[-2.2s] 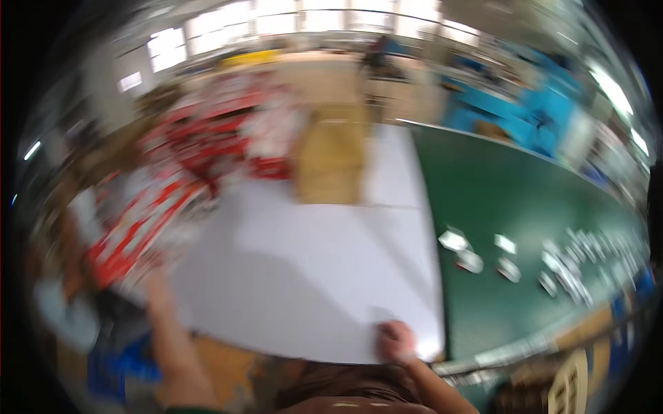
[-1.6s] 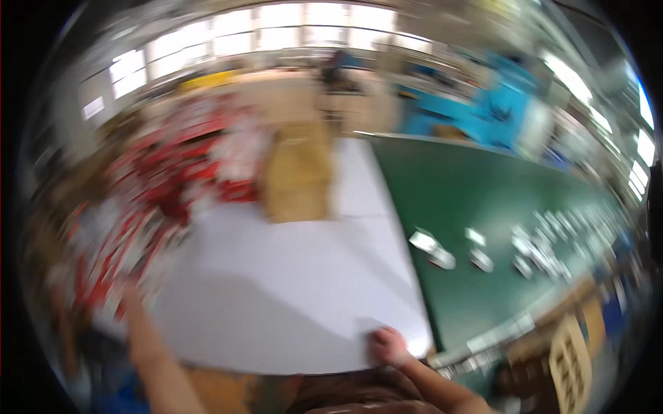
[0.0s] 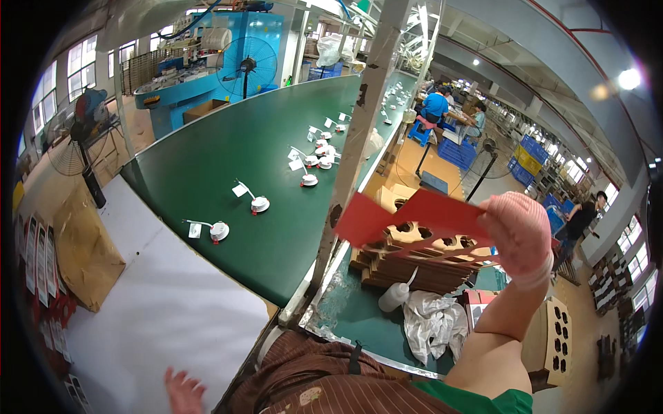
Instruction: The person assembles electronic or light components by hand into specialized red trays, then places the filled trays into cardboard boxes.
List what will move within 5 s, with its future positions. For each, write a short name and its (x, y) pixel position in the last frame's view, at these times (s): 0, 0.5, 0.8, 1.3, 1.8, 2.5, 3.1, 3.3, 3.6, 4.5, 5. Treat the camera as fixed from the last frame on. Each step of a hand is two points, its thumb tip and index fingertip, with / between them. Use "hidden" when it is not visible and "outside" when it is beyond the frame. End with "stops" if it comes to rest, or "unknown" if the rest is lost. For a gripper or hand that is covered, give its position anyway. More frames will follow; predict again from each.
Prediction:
red cardboard tray with eight holes: (420, 226) (181, 325) (175, 342) (198, 360) (219, 372) (183, 328) (199, 362) (187, 373) (175, 387) (152, 398) (152, 398)
round white downlight with red clips: (219, 231) (219, 231) (219, 231) (219, 231) (219, 231) (219, 231) (219, 231) (209, 228) (197, 224) (159, 330) (159, 339)
left hand: (183, 403)/(169, 380) (185, 345)/(163, 327) (144, 346)/(138, 339) (174, 348)/(153, 330) (192, 403)/(186, 398) (187, 373)/(173, 368) (134, 338)/(130, 341) (132, 332)/(125, 332) (137, 333)/(115, 323) (179, 328)/(181, 325) (177, 337)/(187, 330)
right hand: (465, 217)/(474, 211) (229, 284)/(223, 289) (196, 261)/(187, 238) (212, 310)/(208, 308) (226, 317)/(222, 312) (184, 304)/(184, 300) (187, 283)/(183, 282) (177, 232)/(177, 227) (174, 226)/(180, 237) (188, 290)/(193, 292) (193, 319)/(199, 321)

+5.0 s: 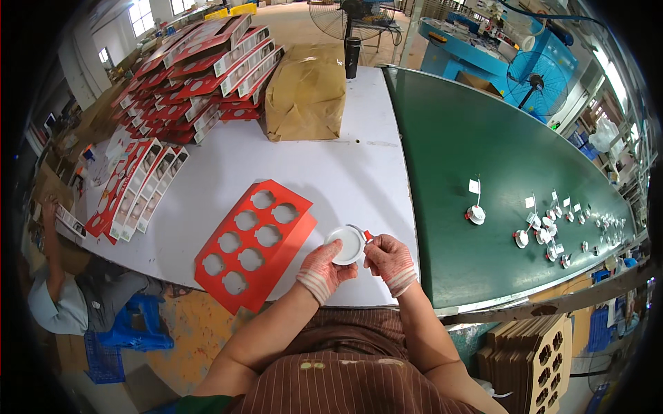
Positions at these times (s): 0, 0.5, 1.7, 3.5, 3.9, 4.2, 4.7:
red cardboard tray with eight holes: (252, 245) (252, 245) (252, 245) (312, 258) (310, 266) (314, 269) (312, 283)
round white downlight with red clips: (345, 245) (348, 275) (341, 279) (368, 246) (370, 257) (373, 262) (368, 275)
left hand: (337, 241)/(349, 244) (338, 267)/(361, 283) (351, 282)/(345, 264) (346, 256)/(342, 260) (350, 267)/(345, 271) (352, 274)/(347, 279) (359, 285)/(344, 289)
right hand: (366, 246)/(368, 252) (360, 282)/(368, 276) (351, 278)/(349, 270) (377, 243)/(381, 239) (379, 252)/(382, 244) (381, 259)/(390, 249) (378, 270)/(391, 254)

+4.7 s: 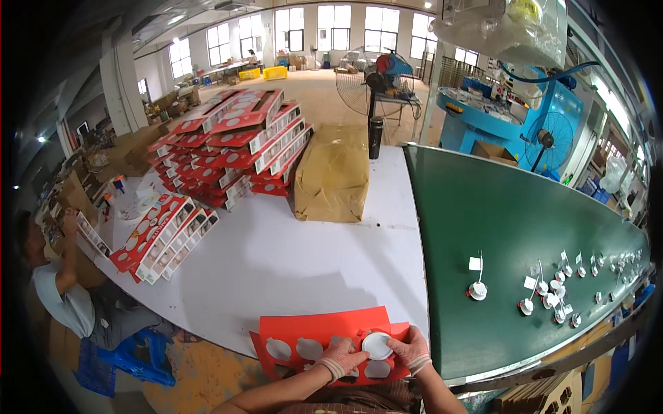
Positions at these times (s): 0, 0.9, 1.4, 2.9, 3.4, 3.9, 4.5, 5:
red cardboard tray with eight holes: (325, 350) (323, 348) (318, 348) (315, 346) (320, 348) (321, 329) (318, 308) (312, 308)
round white downlight with red clips: (377, 346) (369, 343) (370, 340) (364, 345) (365, 347) (358, 312) (352, 301) (353, 297)
round white downlight with red clips: (478, 291) (478, 291) (478, 291) (478, 291) (478, 291) (478, 291) (470, 290) (395, 298)
left hand: (368, 353)/(355, 356) (358, 349)/(346, 349) (358, 348)/(349, 350) (362, 358)/(338, 347) (360, 357)/(339, 351) (349, 315)/(341, 319) (350, 306)/(330, 295) (375, 317)/(385, 287)
right hand: (387, 341)/(401, 327) (385, 347)/(395, 329) (381, 342)/(383, 344) (379, 348)/(379, 337) (381, 348)/(382, 339) (408, 314)/(411, 305) (475, 275)/(479, 272) (437, 314)/(410, 308)

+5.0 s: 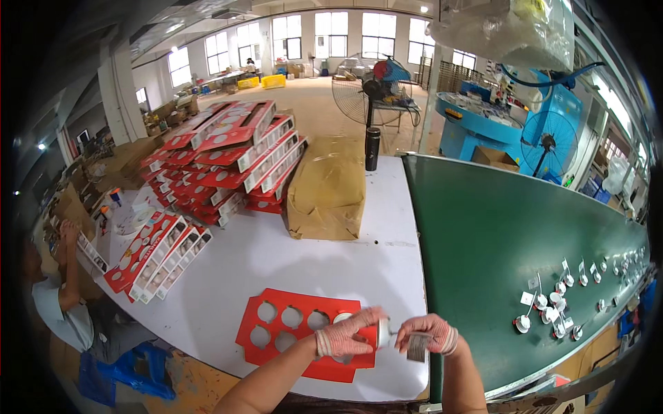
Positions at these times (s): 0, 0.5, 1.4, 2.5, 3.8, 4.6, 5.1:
red cardboard tray with eight holes: (305, 331) (305, 331) (305, 331) (305, 331) (305, 331) (311, 345) (310, 353)
round white downlight with red clips: (343, 319) (343, 319) (343, 319) (343, 319) (343, 319) (355, 329) (352, 332)
round white downlight with red clips: (382, 333) (356, 404) (338, 371) (356, 378) (347, 394) (355, 357) (354, 362)
left hand: (367, 344)/(378, 314) (353, 395)/(368, 375) (338, 379)/(343, 366) (349, 366)/(365, 370) (352, 392)/(351, 378) (339, 359)/(339, 358) (347, 370)/(343, 366)
right hand: (429, 346)/(402, 336) (425, 386)/(384, 389) (396, 371)/(393, 371) (375, 376)/(378, 381) (357, 401)/(356, 395) (371, 357)/(377, 358) (370, 358)/(377, 357)

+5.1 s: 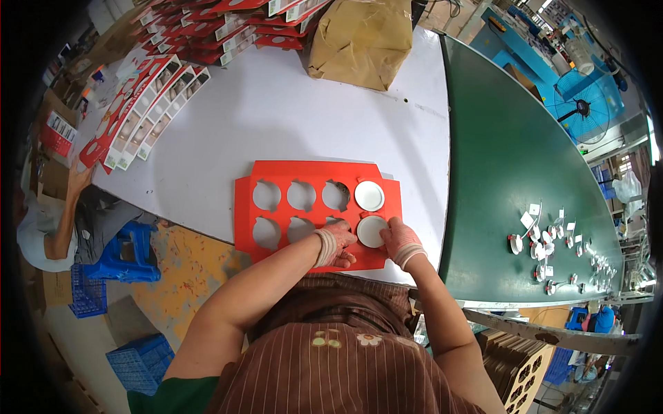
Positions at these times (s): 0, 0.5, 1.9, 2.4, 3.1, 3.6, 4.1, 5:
red cardboard tray with eight holes: (317, 214) (317, 214) (327, 230) (327, 225) (332, 231) (340, 224) (333, 222) (320, 202)
round white downlight with red clips: (369, 196) (366, 193) (372, 218) (373, 219) (376, 215) (375, 213) (360, 197) (341, 161)
round white downlight with red clips: (372, 232) (369, 230) (366, 256) (365, 257) (372, 253) (375, 250) (370, 233) (359, 190)
left hand: (357, 241)/(352, 236) (360, 240)/(352, 234) (362, 247)/(344, 256) (360, 262)/(341, 257) (371, 255)/(374, 231) (364, 208)/(364, 160) (364, 190)/(356, 150) (339, 150)/(330, 124)
right hand: (382, 231)/(388, 230) (383, 226)/(388, 222) (379, 250)/(378, 243) (374, 265)/(376, 247) (393, 226)/(392, 221) (397, 224)/(393, 217) (395, 230)/(412, 206) (499, 202)/(506, 203)

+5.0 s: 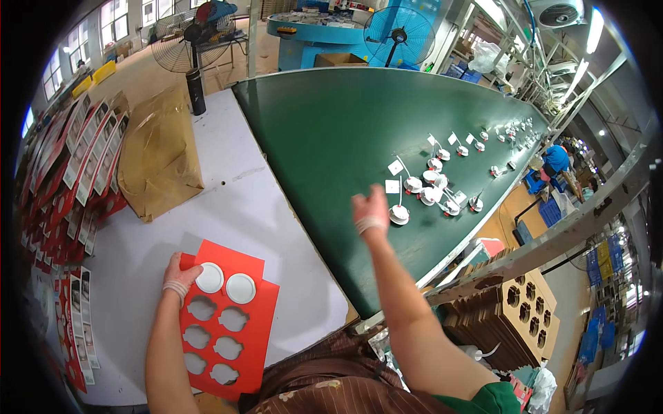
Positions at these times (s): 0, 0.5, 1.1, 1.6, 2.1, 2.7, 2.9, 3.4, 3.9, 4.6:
round white downlight with red clips: (399, 214) (376, 208) (258, 310) (259, 328) (259, 316) (264, 317) (269, 317) (272, 333) (262, 330) (274, 369)
left hand: (201, 271)/(183, 254) (210, 306)/(198, 291) (256, 316)/(256, 297) (253, 325)/(242, 312) (256, 311)/(256, 307) (260, 313)/(260, 305) (263, 315)/(264, 306) (266, 330)/(283, 322) (254, 329)/(274, 322) (288, 374)/(280, 351)
right hand: (358, 199)/(368, 193) (370, 204)/(374, 204) (293, 290)/(286, 287) (304, 294)/(305, 299) (286, 305)/(290, 312) (286, 309)/(288, 317) (292, 305)/(293, 313) (295, 326)/(302, 332) (291, 312)/(286, 312) (289, 360)/(283, 351)

